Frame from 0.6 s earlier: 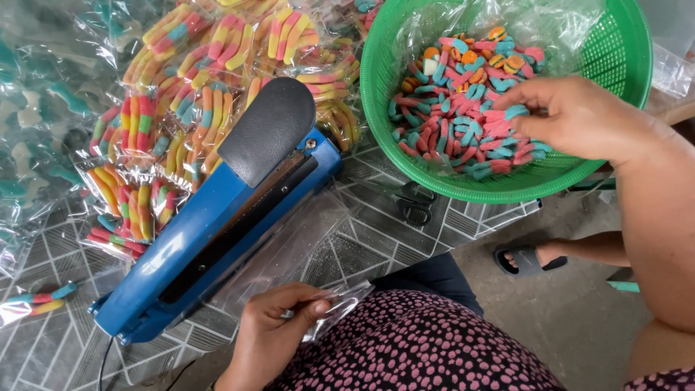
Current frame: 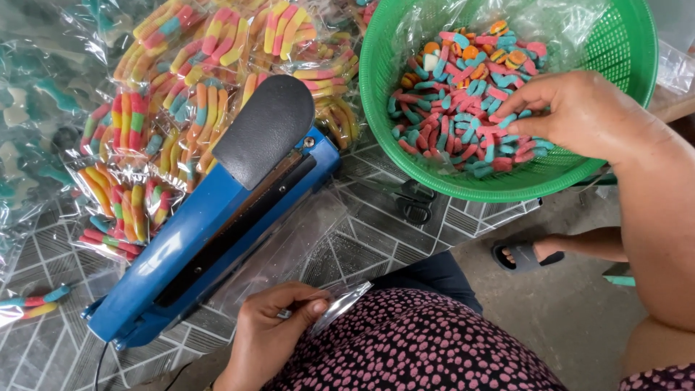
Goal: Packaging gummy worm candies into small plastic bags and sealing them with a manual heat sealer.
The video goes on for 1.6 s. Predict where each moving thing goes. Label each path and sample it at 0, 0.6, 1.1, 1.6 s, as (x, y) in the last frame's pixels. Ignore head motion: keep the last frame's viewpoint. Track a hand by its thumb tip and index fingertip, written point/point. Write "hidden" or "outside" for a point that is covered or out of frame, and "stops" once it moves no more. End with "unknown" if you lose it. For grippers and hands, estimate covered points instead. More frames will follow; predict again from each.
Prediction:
right hand: (511, 132)/(498, 119) (517, 124)/(510, 109) (511, 161)/(491, 159) (510, 129)/(507, 109)

